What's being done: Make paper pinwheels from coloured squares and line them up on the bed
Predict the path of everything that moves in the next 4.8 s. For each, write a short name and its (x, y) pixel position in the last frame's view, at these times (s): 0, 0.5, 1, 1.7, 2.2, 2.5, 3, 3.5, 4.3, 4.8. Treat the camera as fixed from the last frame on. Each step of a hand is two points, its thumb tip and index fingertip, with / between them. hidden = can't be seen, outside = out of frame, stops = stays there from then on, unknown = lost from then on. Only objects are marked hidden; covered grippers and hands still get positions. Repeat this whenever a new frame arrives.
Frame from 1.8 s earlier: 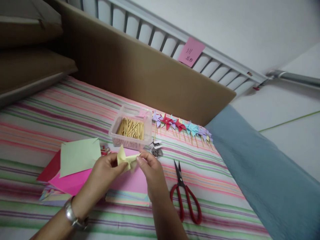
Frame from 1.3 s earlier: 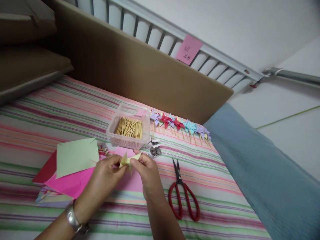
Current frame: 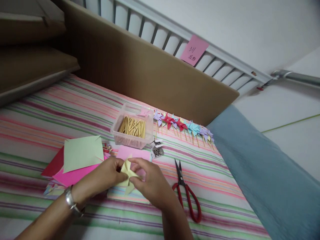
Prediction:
yellow paper pinwheel: (129, 175) (130, 172) (135, 163) (131, 159) (124, 156) (119, 150) (116, 150) (117, 150) (123, 156) (126, 158)
left hand: (129, 176)/(129, 179) (130, 174)/(130, 177) (132, 159)/(126, 140) (135, 160)/(138, 155) (127, 156)/(129, 152) (121, 152)/(124, 148) (120, 149)/(120, 148) (120, 150)/(120, 149) (128, 156)/(127, 155) (129, 160)/(129, 158)
right hand: (134, 178)/(127, 161) (134, 175)/(130, 155) (138, 165)/(140, 146) (135, 161)/(141, 147) (134, 162)/(136, 147) (133, 163)/(134, 155) (132, 167)/(123, 163) (132, 165)/(125, 161) (130, 163)/(127, 164) (131, 163)/(130, 164)

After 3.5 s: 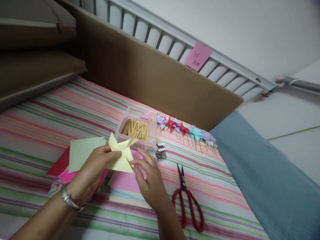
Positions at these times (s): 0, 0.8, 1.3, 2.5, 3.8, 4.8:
yellow paper pinwheel: (122, 152) (128, 158) (129, 160) (128, 162) (134, 162) (135, 165)
left hand: (125, 153)/(124, 151) (132, 159)/(131, 157) (133, 163)/(133, 160) (134, 162)/(132, 162) (136, 164)/(135, 163) (132, 167)/(133, 170)
right hand: (136, 168)/(129, 164) (134, 166)/(131, 166) (135, 165)/(133, 167) (134, 167)/(132, 169) (143, 157)/(140, 159) (136, 162)/(135, 158)

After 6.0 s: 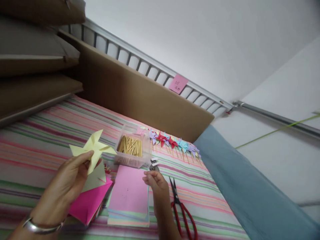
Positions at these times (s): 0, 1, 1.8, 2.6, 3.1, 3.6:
yellow paper pinwheel: (94, 150) hidden (99, 166) (117, 167) (127, 171) (124, 173)
small metal thumbtack: hidden hidden hidden (141, 168) (132, 177) (127, 179)
right hand: (148, 173)/(145, 175) (150, 166)/(152, 164) (149, 167)/(152, 166) (144, 169)/(142, 171) (135, 177)/(131, 178) (131, 178)/(127, 181)

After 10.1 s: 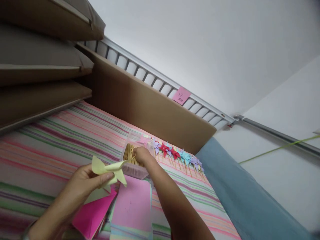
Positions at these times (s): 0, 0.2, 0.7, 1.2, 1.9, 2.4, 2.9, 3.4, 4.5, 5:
yellow paper pinwheel: (110, 172) (109, 173) (125, 187) (147, 205) (143, 201) (143, 200) (142, 199) (141, 196) (136, 194) (133, 187)
thin wooden stick: hidden hidden (149, 161) (149, 186) (143, 190) (142, 190) (141, 191) (141, 190) (139, 189) (138, 189)
left hand: (115, 171)/(115, 171) (115, 172)/(117, 172) (127, 189)/(126, 189) (147, 202)/(147, 207) (141, 197)/(147, 199) (141, 195)/(147, 197) (140, 194)/(146, 196) (138, 192)/(140, 195) unknown
right hand: (131, 155)/(131, 152) (130, 155)/(131, 151) (150, 160)/(142, 160) (150, 189)/(148, 187) (144, 193)/(145, 193) (143, 194)/(143, 194) (144, 198)/(143, 193) (144, 197)/(143, 191) (140, 191)/(139, 189) (140, 194)/(139, 186)

